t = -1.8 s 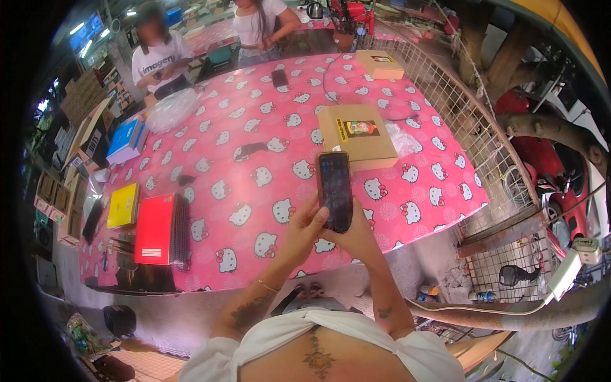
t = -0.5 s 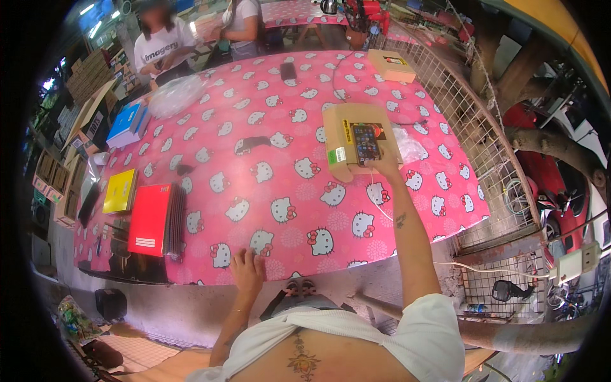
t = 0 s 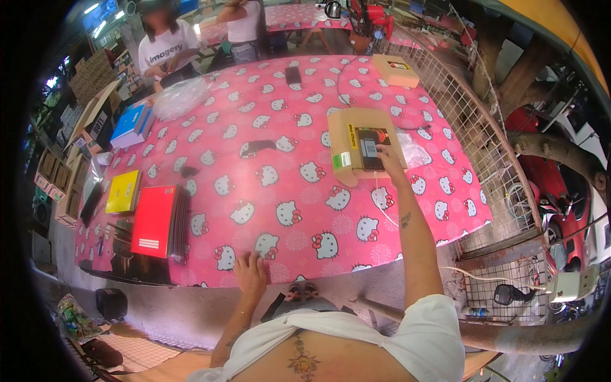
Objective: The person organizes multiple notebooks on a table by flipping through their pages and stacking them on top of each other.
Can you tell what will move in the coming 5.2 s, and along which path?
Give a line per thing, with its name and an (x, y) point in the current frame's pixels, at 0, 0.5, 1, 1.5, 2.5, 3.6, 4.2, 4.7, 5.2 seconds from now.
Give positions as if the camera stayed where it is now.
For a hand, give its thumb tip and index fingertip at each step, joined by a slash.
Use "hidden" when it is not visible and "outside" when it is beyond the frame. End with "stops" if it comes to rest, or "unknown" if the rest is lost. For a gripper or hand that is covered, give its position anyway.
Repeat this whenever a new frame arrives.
right hand: (376, 153)/(378, 143) (386, 142)/(379, 146) (384, 143)/(381, 148) (394, 137)/(387, 144) (383, 139)/(377, 143) unknown

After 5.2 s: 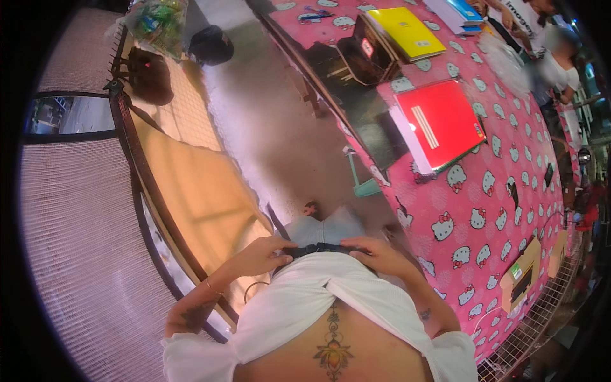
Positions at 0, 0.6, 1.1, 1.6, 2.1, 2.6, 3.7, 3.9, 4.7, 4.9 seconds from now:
yellow notebook: (406, 33) (406, 33) (406, 33) (406, 33) (411, 40) (411, 39) (409, 36) (405, 23) (381, 37) (361, 40)
left hand: (291, 262)/(295, 247) (131, 183)/(152, 188) (119, 31)/(124, 39) (338, 5)/(346, 5) (390, 30)/(398, 18) (394, 30)/(394, 33) (392, 33)/(394, 35) (391, 29)/(396, 25) (353, 2)/(362, 1) (337, 24)/(347, 17)
right hand: (352, 254)/(345, 243) (395, 179)/(374, 195) outside/(296, 11) (406, 50)/(422, 55) (426, 74)/(424, 76) (421, 75)/(421, 77) (442, 54)/(435, 58) (427, 35)/(434, 38) (384, 62)/(399, 59) (366, 60)/(388, 63)

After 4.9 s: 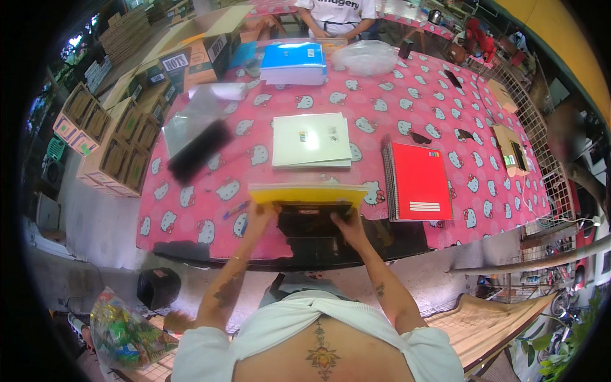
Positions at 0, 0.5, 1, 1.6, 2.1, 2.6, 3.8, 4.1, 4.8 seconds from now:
yellow notebook: (307, 196) (310, 193) (291, 190) (304, 193) (303, 191) (305, 190) (307, 188) (300, 190) (307, 188)
thin spiral binding coil: hidden hidden (221, 152) (239, 187) (238, 187) (241, 185) (245, 179) (252, 182) (262, 174)
left hand: (278, 207)/(274, 190) (255, 194)/(253, 182) (235, 150)/(230, 141) (242, 188)/(241, 180) (248, 189)/(250, 183) (253, 187)/(251, 179) (288, 215)/(268, 182) (294, 227)/(274, 193) (309, 201)/(287, 164)
right hand: (339, 211)/(350, 192) (330, 207)/(344, 191) (280, 205)/(288, 177) (265, 185)/(266, 180) (264, 182)/(266, 179) (265, 187)/(265, 181) (285, 183)/(288, 182) (299, 182)/(298, 173) (314, 189)/(313, 181)

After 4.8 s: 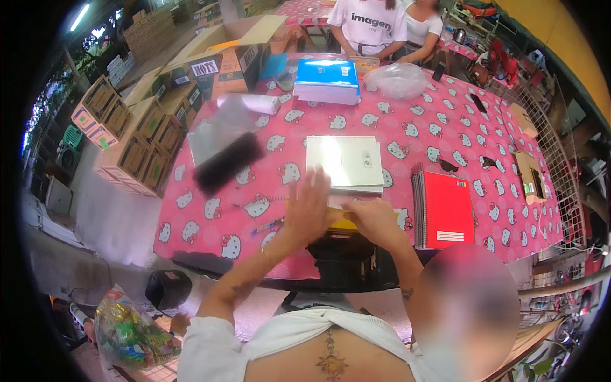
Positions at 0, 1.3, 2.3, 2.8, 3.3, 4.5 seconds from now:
yellow notebook: (341, 216) (338, 215) (330, 214) (332, 213) (333, 230) (363, 227)
blue-handled pliers: (268, 229) (268, 229) (268, 229) (268, 229) (268, 229) (297, 243)
thin spiral binding coil: (294, 198) (315, 198) (335, 203) (341, 203) hidden hidden
left hand: (340, 228)/(320, 189) (352, 226)/(338, 189) (387, 234)/(377, 195) (392, 242)/(384, 204) (323, 246)/(316, 232) (285, 239)/(298, 236)
right hand: (346, 216)/(346, 208) (367, 224)/(363, 209) (367, 227)/(363, 214) (370, 226)/(366, 216) (357, 272)/(354, 252) (317, 223)/(322, 217)

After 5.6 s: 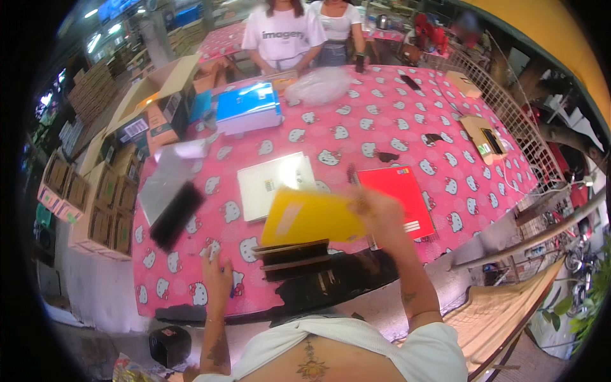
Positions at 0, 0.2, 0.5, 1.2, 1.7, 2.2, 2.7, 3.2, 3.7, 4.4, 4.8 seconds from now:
yellow notebook: (315, 218) (394, 194) (395, 204) stops
white notebook: (276, 183) (276, 183) (276, 183) (276, 183) (282, 186) (280, 186) (279, 181) (266, 196) (291, 192) (310, 226) (311, 223)
blue-handled pliers: (214, 263) (222, 281) stops
left hand: (227, 261)/(219, 249) (229, 240)/(224, 228) (248, 216)/(244, 204) (253, 206)/(249, 206) (283, 217)/(285, 204) (281, 199)/(281, 197) (289, 200)/(289, 197) (232, 202)/(236, 192) (258, 214)/(257, 204) (264, 243)/(265, 231) (265, 239)/(265, 229)
right hand: (355, 208)/(357, 193) (425, 188)/(425, 183) (421, 200)/(428, 194) (396, 221)/(410, 214) (330, 199)/(329, 194) (319, 205)/(325, 196) (325, 172)/(319, 174) (313, 201)/(308, 188) (323, 208)/(323, 194) (342, 235)/(342, 220) (339, 236)/(340, 222)

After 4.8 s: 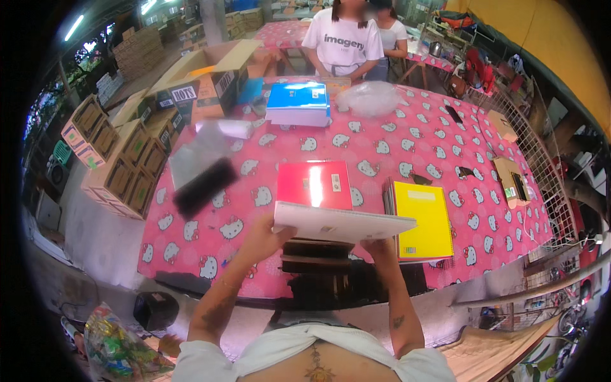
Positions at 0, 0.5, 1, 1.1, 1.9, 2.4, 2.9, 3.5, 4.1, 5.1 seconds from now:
white notebook: (341, 223) (334, 223) (314, 229) (315, 229) (317, 235) (315, 232) (322, 235) stops
thin spiral binding coil: hidden hidden hidden hidden hidden (218, 195) (244, 227) (249, 222) (246, 219) (246, 214)
left hand: (295, 229)/(296, 219) (289, 230)/(291, 219) (274, 245)/(274, 229) (275, 241)/(267, 216) (226, 200)/(222, 190) (226, 201)/(224, 190) (268, 239)/(267, 220) (252, 225)/(252, 213) (260, 221)/(256, 216) (270, 227)/(270, 213)
right hand: (363, 242)/(366, 230) (361, 241)/(362, 228) (340, 250)/(347, 233) (345, 246)/(356, 226) (338, 244)/(349, 234) (278, 233)/(280, 216) (278, 225)/(280, 221) (278, 222)/(277, 216) (278, 224)/(273, 216) (281, 224)/(281, 217)

